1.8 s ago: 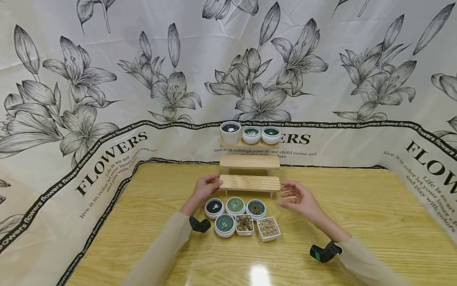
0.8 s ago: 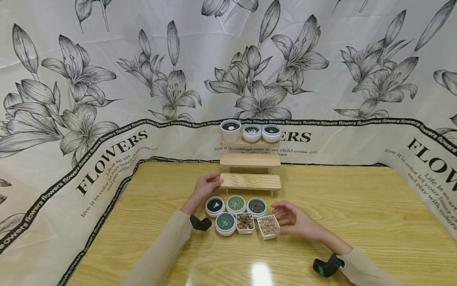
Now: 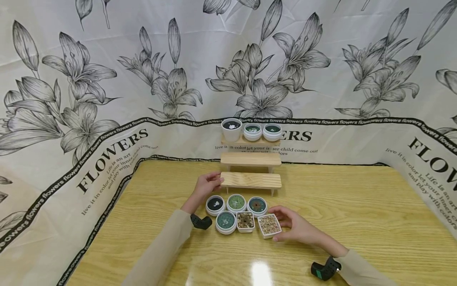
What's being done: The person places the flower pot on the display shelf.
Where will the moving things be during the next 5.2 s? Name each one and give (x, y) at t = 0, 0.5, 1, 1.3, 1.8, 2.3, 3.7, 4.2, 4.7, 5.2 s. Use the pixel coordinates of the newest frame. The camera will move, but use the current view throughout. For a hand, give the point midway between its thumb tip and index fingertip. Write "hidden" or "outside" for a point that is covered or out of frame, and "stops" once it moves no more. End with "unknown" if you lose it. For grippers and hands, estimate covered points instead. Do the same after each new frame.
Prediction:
square white pot with light pebbles: (269, 226) (269, 226) (269, 226) (271, 224) (270, 217) (258, 201) (239, 158) (236, 154) (234, 153) (232, 152)
right hand: (276, 223) (276, 225) (276, 225) (277, 224) (275, 216) (265, 201) (247, 157) (244, 152) stops

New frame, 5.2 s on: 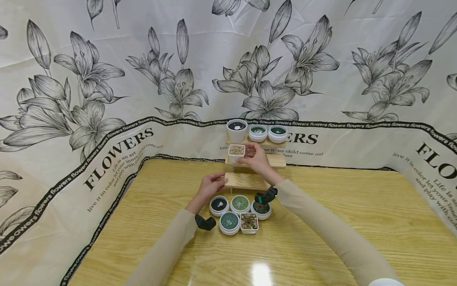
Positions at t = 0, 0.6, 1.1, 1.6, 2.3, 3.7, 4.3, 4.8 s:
right hand: (247, 152) (248, 151) (250, 154) (258, 163) (268, 182) (275, 207) (270, 207) (268, 208)

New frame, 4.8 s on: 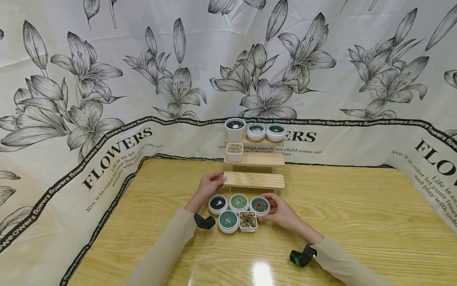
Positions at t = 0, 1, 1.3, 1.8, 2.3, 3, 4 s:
round white pot with teal filling and red center: (260, 207) (265, 209) (271, 208) (275, 201) (271, 186) (263, 166) (255, 154)
right hand: (266, 206) (271, 208) (276, 207) (281, 200) (277, 185) (269, 166) (262, 153)

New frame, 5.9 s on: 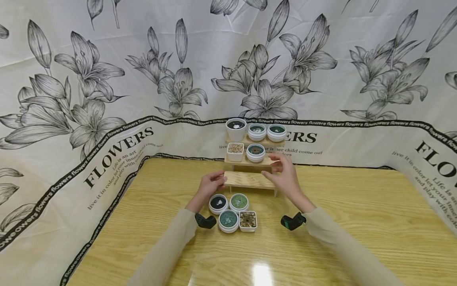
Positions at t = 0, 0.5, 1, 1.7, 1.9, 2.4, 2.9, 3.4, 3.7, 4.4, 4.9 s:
square white pot with dark pebbles: (248, 221) (248, 221) (248, 221) (248, 221) (248, 221) (248, 221) (248, 221) (248, 222) (251, 223) (266, 217) (284, 214)
right hand: (272, 163) (274, 177) (273, 192) (261, 214) (260, 218) (258, 221) (255, 221) (256, 222) (258, 223) (272, 218) (290, 213)

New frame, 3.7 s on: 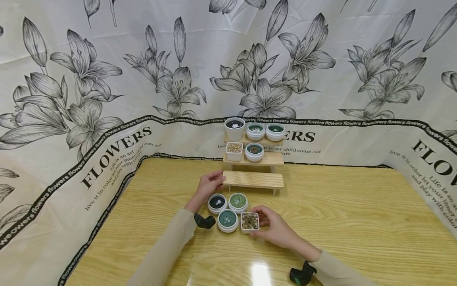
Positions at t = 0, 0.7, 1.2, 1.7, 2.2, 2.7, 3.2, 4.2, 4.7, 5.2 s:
square white pot with dark pebbles: (250, 222) (265, 216) (283, 213) (298, 205) (296, 195) (290, 186) (284, 173) (277, 156) (275, 153) (274, 152)
right hand: (257, 222) (271, 217) (289, 212) (304, 204) (303, 194) (297, 185) (291, 172) (285, 154) (285, 150) (285, 150)

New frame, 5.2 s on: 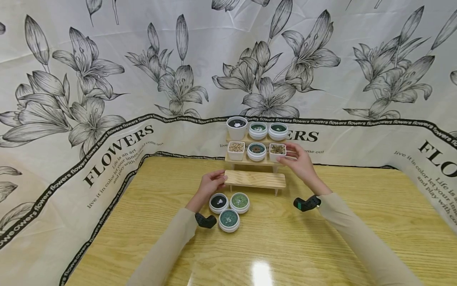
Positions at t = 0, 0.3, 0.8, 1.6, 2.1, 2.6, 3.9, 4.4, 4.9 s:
right hand: (288, 150) (288, 150) (292, 153) (286, 174) (275, 190) (265, 199) (248, 203) stops

